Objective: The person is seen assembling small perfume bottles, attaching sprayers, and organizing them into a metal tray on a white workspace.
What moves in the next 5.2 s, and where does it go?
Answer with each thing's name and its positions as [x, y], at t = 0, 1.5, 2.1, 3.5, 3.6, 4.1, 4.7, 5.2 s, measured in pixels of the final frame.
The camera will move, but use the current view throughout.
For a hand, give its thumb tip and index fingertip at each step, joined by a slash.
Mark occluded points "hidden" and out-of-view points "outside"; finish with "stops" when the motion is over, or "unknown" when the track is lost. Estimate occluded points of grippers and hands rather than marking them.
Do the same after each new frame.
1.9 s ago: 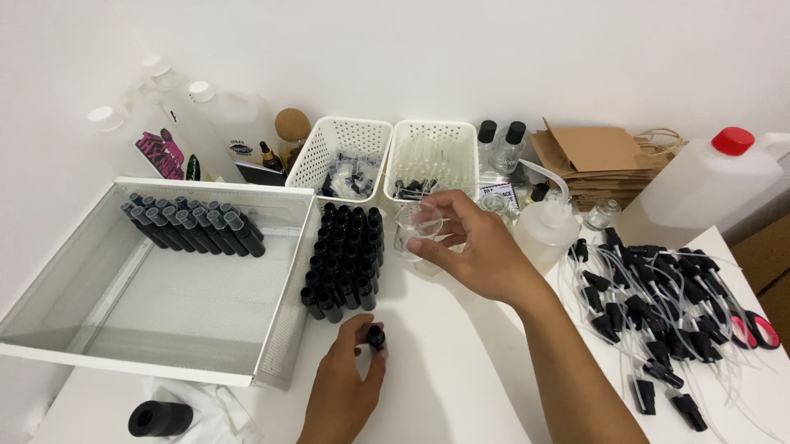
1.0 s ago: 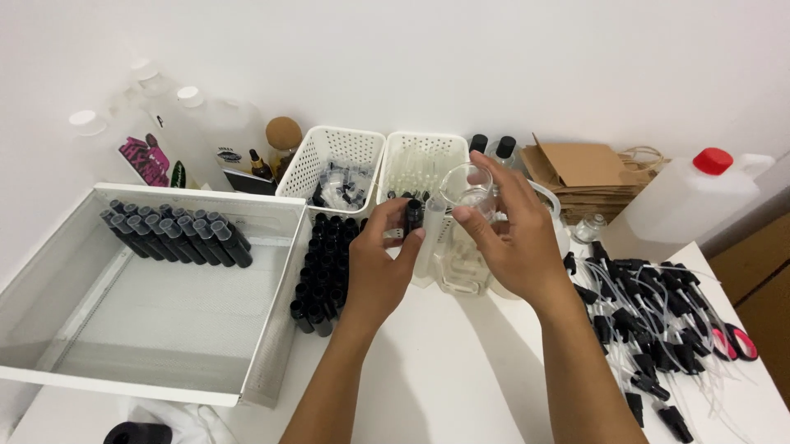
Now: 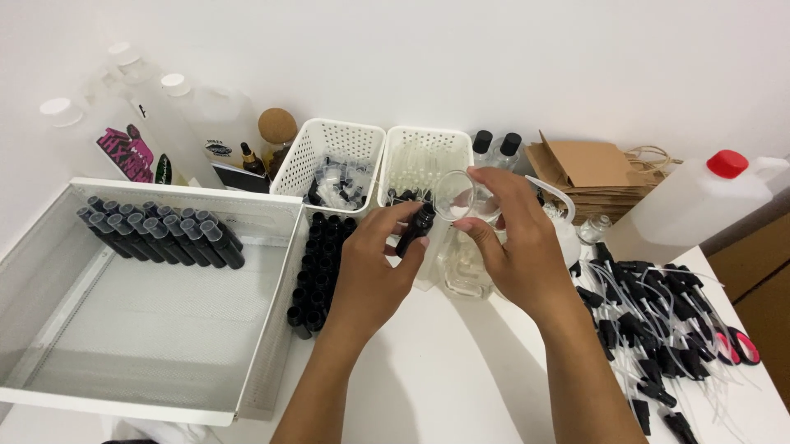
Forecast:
left hand: [423, 241]/[422, 207] [428, 252]/[428, 217] [426, 254]/[429, 218] stops
right hand: [456, 219]/[470, 170] [456, 225]/[456, 178] [454, 226]/[454, 180] [455, 227]/[452, 182] [458, 228]/[455, 183] [456, 229]/[452, 184] stops

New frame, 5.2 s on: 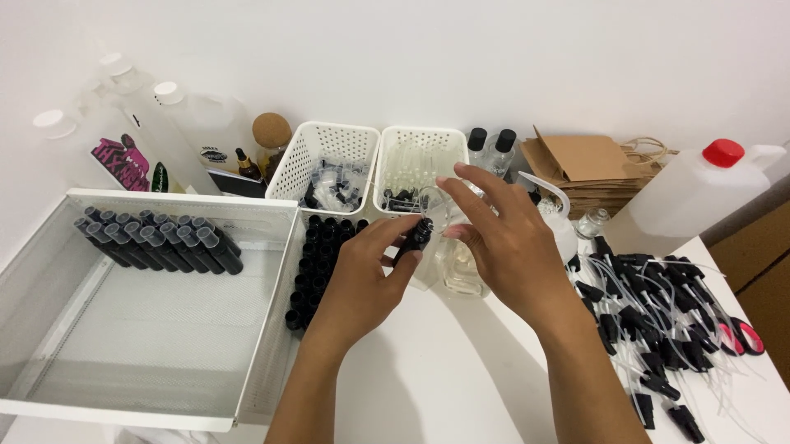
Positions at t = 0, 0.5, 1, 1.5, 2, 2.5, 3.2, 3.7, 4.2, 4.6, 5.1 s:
small black perfume bottle: [413, 242] [415, 241] [413, 242] [413, 242] [414, 243] [414, 245] [413, 246] [413, 246] [414, 247] [410, 239] [391, 227]
small clear glass beaker: [448, 207] [449, 208] [452, 208] [453, 208] [454, 208] [454, 211] [456, 212] [456, 212] [459, 214] [463, 213] [534, 244]
left hand: [416, 254]/[425, 216] [415, 255]/[425, 217] [411, 255]/[424, 217] [407, 252]/[424, 214] [404, 252]/[425, 215] [402, 253]/[422, 218] [403, 258]/[424, 225] [404, 259]/[425, 226] [400, 259]/[425, 226] [398, 254]/[425, 219] [391, 242]/[391, 199]
right hand: [449, 226]/[441, 183] [449, 227]/[440, 187] [450, 230]/[439, 191] [451, 229]/[438, 191] [450, 232]/[436, 193] [450, 232]/[434, 193] [452, 228]/[439, 196] [450, 228]/[437, 196] [456, 227]/[440, 197] [463, 226]/[451, 193] [510, 274]/[557, 196]

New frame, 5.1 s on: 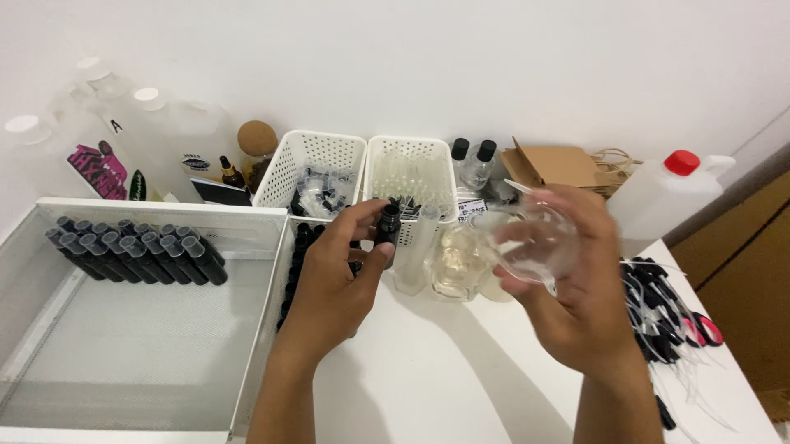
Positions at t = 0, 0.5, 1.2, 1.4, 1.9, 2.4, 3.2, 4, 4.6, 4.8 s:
small black perfume bottle: [386, 232] [384, 232] [367, 219] [359, 217] [355, 219] [353, 214] [358, 227] [369, 236] [391, 248] [395, 249]
small clear glass beaker: [528, 244] [464, 392] [502, 411] [509, 417] [502, 408] stops
black sprayer head with dip tube: [636, 377] [636, 377] [636, 377] [636, 377] [636, 377] [630, 371] [516, 225] [478, 212] [434, 227] [425, 232]
left hand: [388, 246]/[386, 205] [387, 248]/[385, 207] [372, 231]/[360, 194] [364, 228]/[349, 195] [362, 231]/[342, 198] [358, 226]/[344, 192] [369, 234]/[369, 197] [380, 243]/[387, 209] [393, 257]/[409, 230] [400, 259]/[417, 235]
right hand: [504, 273]/[547, 199] [471, 424]/[463, 378] outside/[490, 396] outside/[494, 404] [622, 388]/[618, 362] [632, 381]/[620, 357] [521, 237]/[522, 209] [474, 227]/[467, 207] [441, 236]/[425, 221] [434, 241]/[418, 227]

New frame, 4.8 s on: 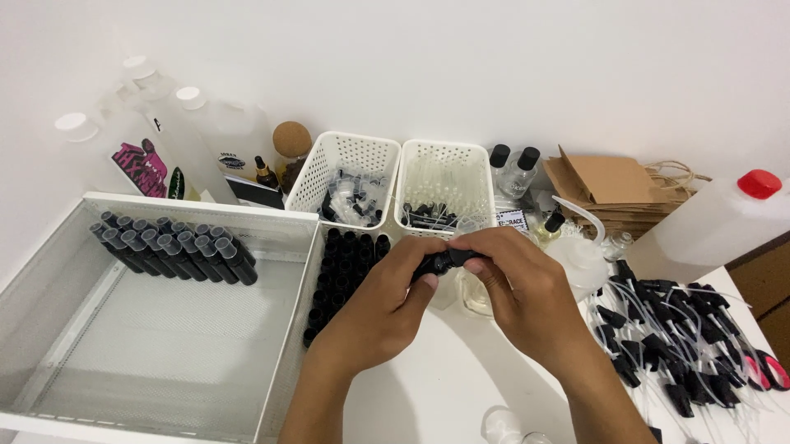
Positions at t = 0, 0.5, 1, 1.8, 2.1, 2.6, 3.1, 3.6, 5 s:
small black perfume bottle: [427, 265] [435, 266] [439, 264] [422, 248] [440, 255] [447, 261] [438, 262] [437, 256] [442, 265]
black sprayer head with dip tube: [464, 257] [471, 258] [479, 258] [439, 220] [467, 236] [474, 243] [471, 245] [469, 238] [471, 251]
left hand: [433, 276]/[451, 250] [434, 276]/[458, 245] [466, 269]/[465, 246] [418, 230]/[434, 237] [443, 244]/[453, 258] [454, 258]/[458, 265] [458, 258]/[458, 233] [438, 247]/[454, 237] [447, 253]/[456, 257]
right hand: [470, 260]/[454, 243] [469, 266]/[468, 250] [462, 267]/[465, 241] [446, 265]/[451, 213] [461, 255]/[448, 235] [474, 254]/[449, 237] [471, 258]/[453, 249] [468, 259]/[476, 234] [469, 266]/[454, 241]

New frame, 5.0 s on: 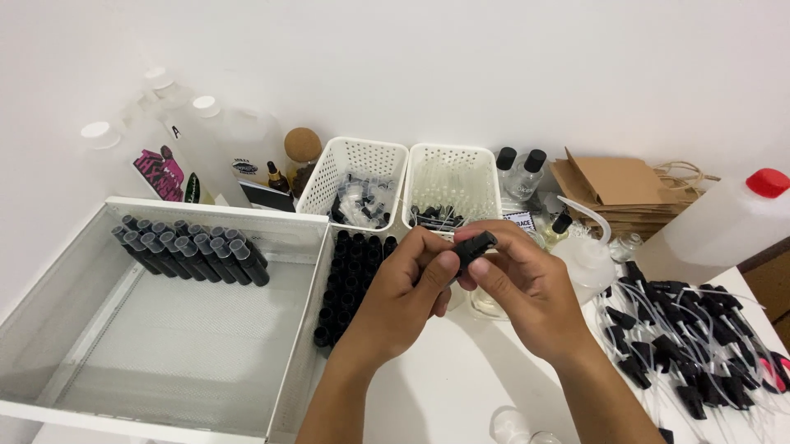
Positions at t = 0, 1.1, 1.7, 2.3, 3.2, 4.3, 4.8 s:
small black perfume bottle: [449, 263] [447, 268] [447, 268] [453, 267] [477, 270] [498, 266] [512, 246]
black sprayer head with dip tube: [476, 245] [485, 243] [491, 239] [492, 237] [503, 245] [523, 239] [558, 216]
left hand: [454, 251]/[463, 255] [456, 267]/[464, 261] [476, 277]/[463, 244] [484, 279]/[466, 259] [488, 286]/[482, 271] [502, 282]/[500, 259] [413, 197]/[393, 196]
right hand: [475, 264]/[461, 239] [485, 257]/[477, 241] [483, 254]/[488, 250] [492, 257]/[513, 249] [487, 263]/[475, 249] [515, 258]/[493, 241] [542, 229]/[527, 212]

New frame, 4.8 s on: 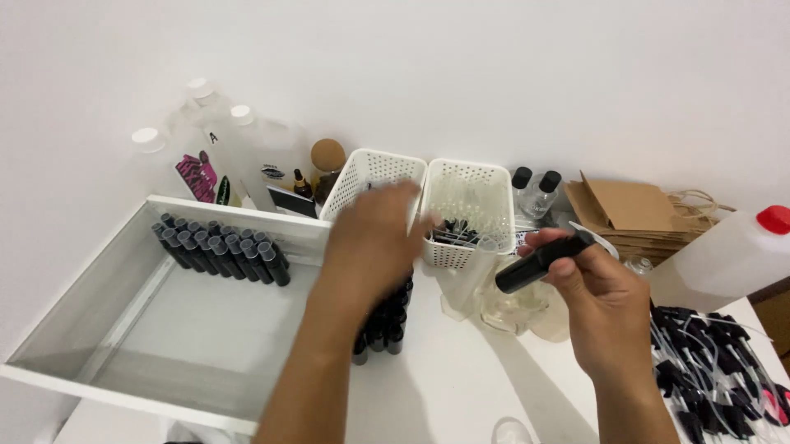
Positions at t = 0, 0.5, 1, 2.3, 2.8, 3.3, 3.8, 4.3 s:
small black perfume bottle: [526, 270] [525, 256] [530, 261] [495, 280] [499, 295] [503, 310] [511, 316] [511, 317]
black sprayer head with dip tube: [571, 245] [571, 236] [583, 239] [478, 257] [481, 270] hidden hidden hidden
small clear plastic cap: hidden hidden hidden [462, 247] [470, 274] hidden hidden hidden
left hand: [434, 216]/[414, 213] [364, 208]/[373, 197] [373, 208]/[381, 201] [453, 255]/[468, 233] [487, 282]/[501, 265] [492, 296]/[507, 273] [498, 301]/[516, 278] [503, 317]/[514, 295]
right hand: [555, 257]/[541, 239] [558, 246]/[546, 224] [568, 250]/[555, 227] [490, 274]/[475, 271] [491, 274]/[471, 290] [494, 276]/[495, 315] [499, 278]/[501, 318] [503, 296]/[498, 318]

